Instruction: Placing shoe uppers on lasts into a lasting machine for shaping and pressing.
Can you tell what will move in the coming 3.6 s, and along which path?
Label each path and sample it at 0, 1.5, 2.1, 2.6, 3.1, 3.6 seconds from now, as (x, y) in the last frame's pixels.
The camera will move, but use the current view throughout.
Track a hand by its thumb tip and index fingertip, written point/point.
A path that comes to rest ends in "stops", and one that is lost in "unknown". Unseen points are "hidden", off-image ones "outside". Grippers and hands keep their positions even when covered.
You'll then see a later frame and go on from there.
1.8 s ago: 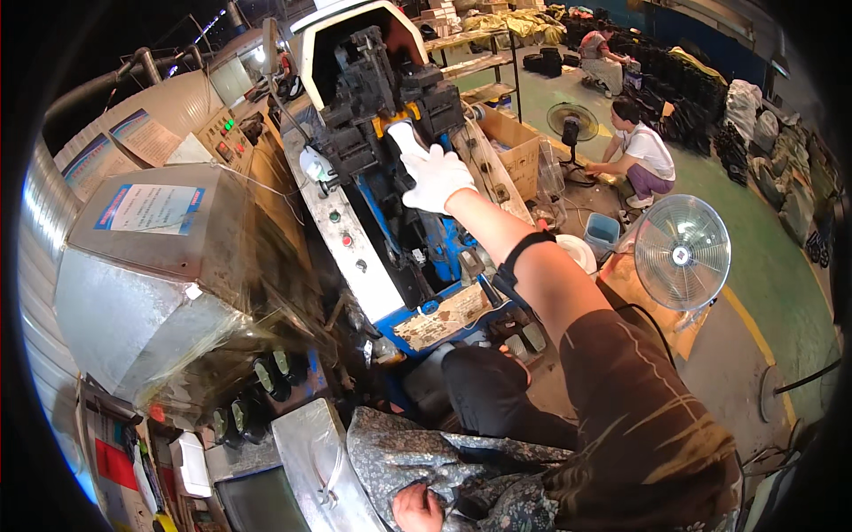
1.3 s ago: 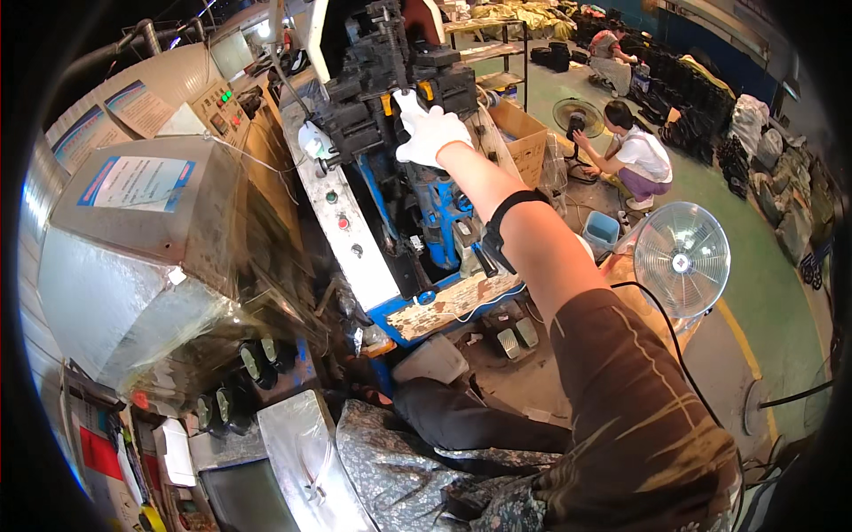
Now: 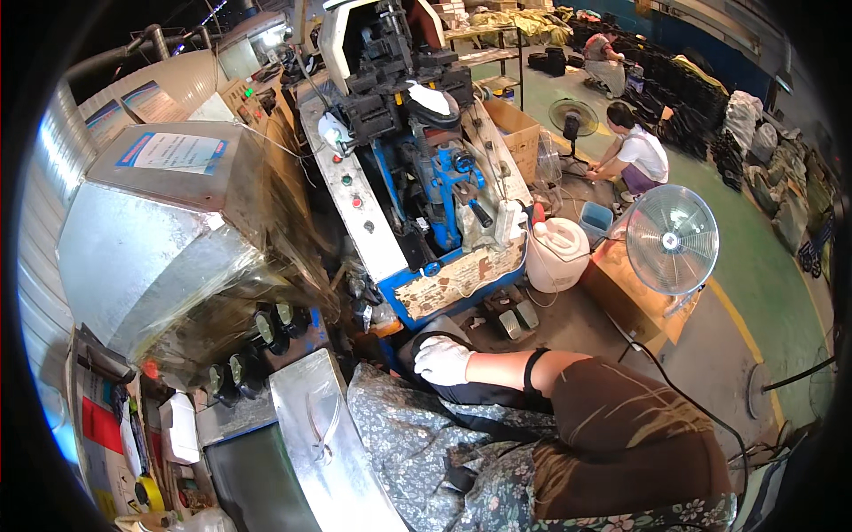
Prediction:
black shoe upper on last with white insole: hidden (430, 434) (429, 435) (409, 446) (416, 452) (422, 439)
left hand: (329, 531)/(313, 527) (373, 440)/(348, 413) (385, 443)/(342, 423) (365, 432)/(344, 418) (374, 437)/(354, 425) (376, 431)/(363, 415)
right hand: (424, 375)/(423, 372) (398, 441)/(372, 426) (389, 440)/(363, 438) (409, 420)/(409, 419) (408, 431)/(397, 429) (425, 434)/(410, 427)

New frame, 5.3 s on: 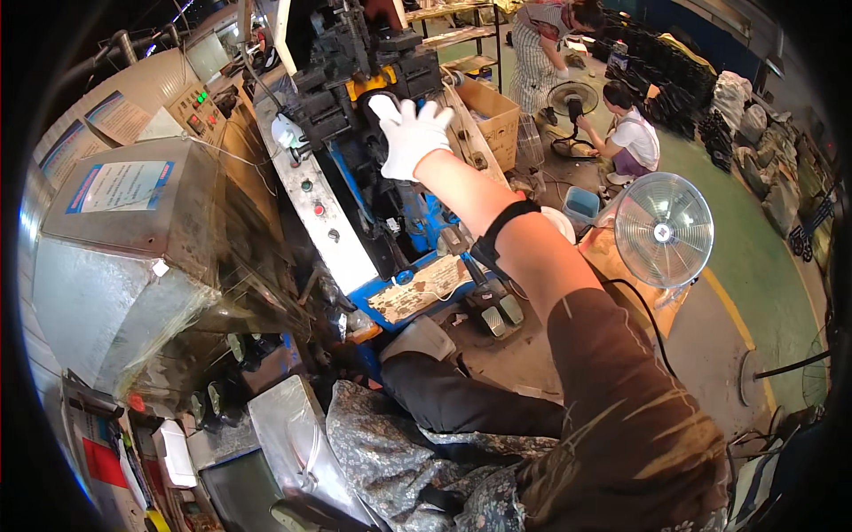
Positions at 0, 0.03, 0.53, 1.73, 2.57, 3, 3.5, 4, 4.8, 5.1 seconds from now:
black shoe upper on last with white insole: (395, 130) (397, 131) (359, 212) (248, 396) (248, 389) stops
black shoe upper on last with white insole: (309, 517) (307, 518) (308, 517) (306, 526) (350, 256) (406, 113) (401, 126) (403, 123) (403, 126) (394, 112)
left hand: outside outside (370, 504)/(354, 492) (342, 527)/outside (404, 487)/(395, 475) (410, 479)/(407, 471) stops
right hand: (395, 160)/(393, 126) (400, 160)/(399, 123) (393, 284)/(380, 195) (250, 413)/(245, 386) (421, 310)/(384, 235) (431, 159)/(408, 109) (405, 187)/(401, 142) (408, 181)/(402, 139) (407, 178)/(401, 137) (393, 159)/(389, 121)

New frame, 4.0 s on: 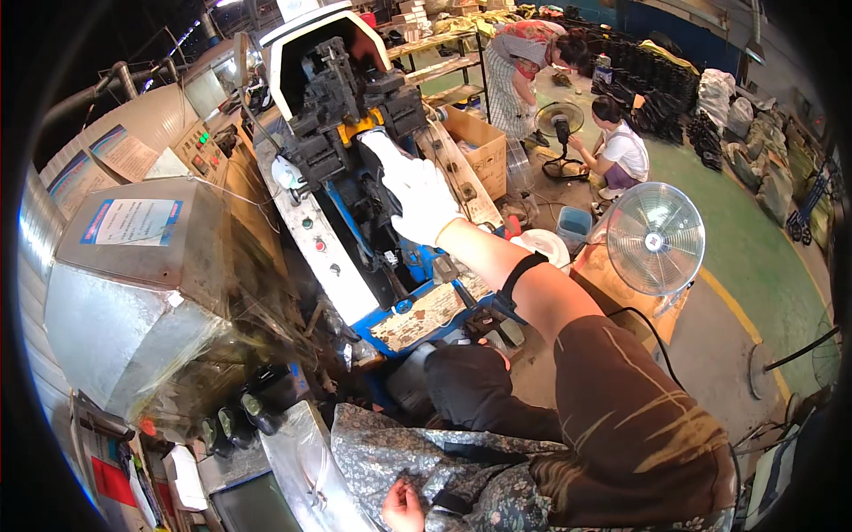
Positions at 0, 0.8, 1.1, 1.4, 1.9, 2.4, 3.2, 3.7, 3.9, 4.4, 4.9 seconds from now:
black shoe upper on last with white insole: (389, 165) (389, 167) (381, 154) (373, 149) stops
black shoe upper on last with white insole: hidden hidden hidden hidden hidden hidden hidden (362, 483) (403, 485) (408, 480) (387, 482)
left hand: (409, 489)/(405, 483) (414, 488)/(408, 484) (413, 488)/(409, 485) (393, 502)/(390, 496) (379, 497)/(369, 490) (374, 492)/(362, 483) (364, 478)/(347, 469) (366, 471)/(346, 461) (368, 471)/(347, 460) (367, 471)/(343, 461) (360, 479)/(333, 468)
right hand: (397, 216)/(389, 178) (397, 214)/(389, 176) (384, 197)/(378, 162) (376, 182)/(371, 152) (392, 362)/(382, 353) (410, 411)/(408, 407) (396, 413)/(393, 410) (345, 496)/(327, 488) (373, 489)/(353, 479) (359, 486)/(344, 481) (390, 479)/(382, 468)

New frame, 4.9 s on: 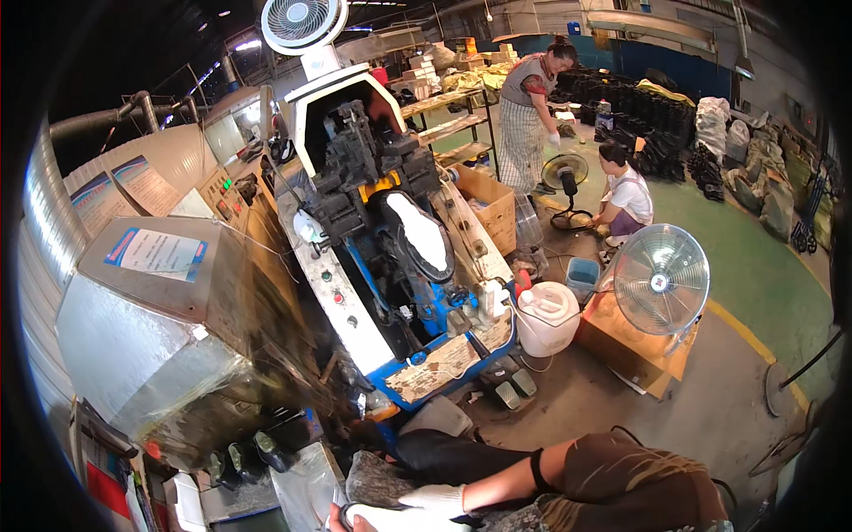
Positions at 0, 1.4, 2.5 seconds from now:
black shoe upper on last with white insole: (399, 520) (372, 531) hidden
left hand: (372, 516)/(346, 505) outside/(346, 530) outside
right hand: (402, 518)/(394, 508) outside (481, 476)/(476, 469)

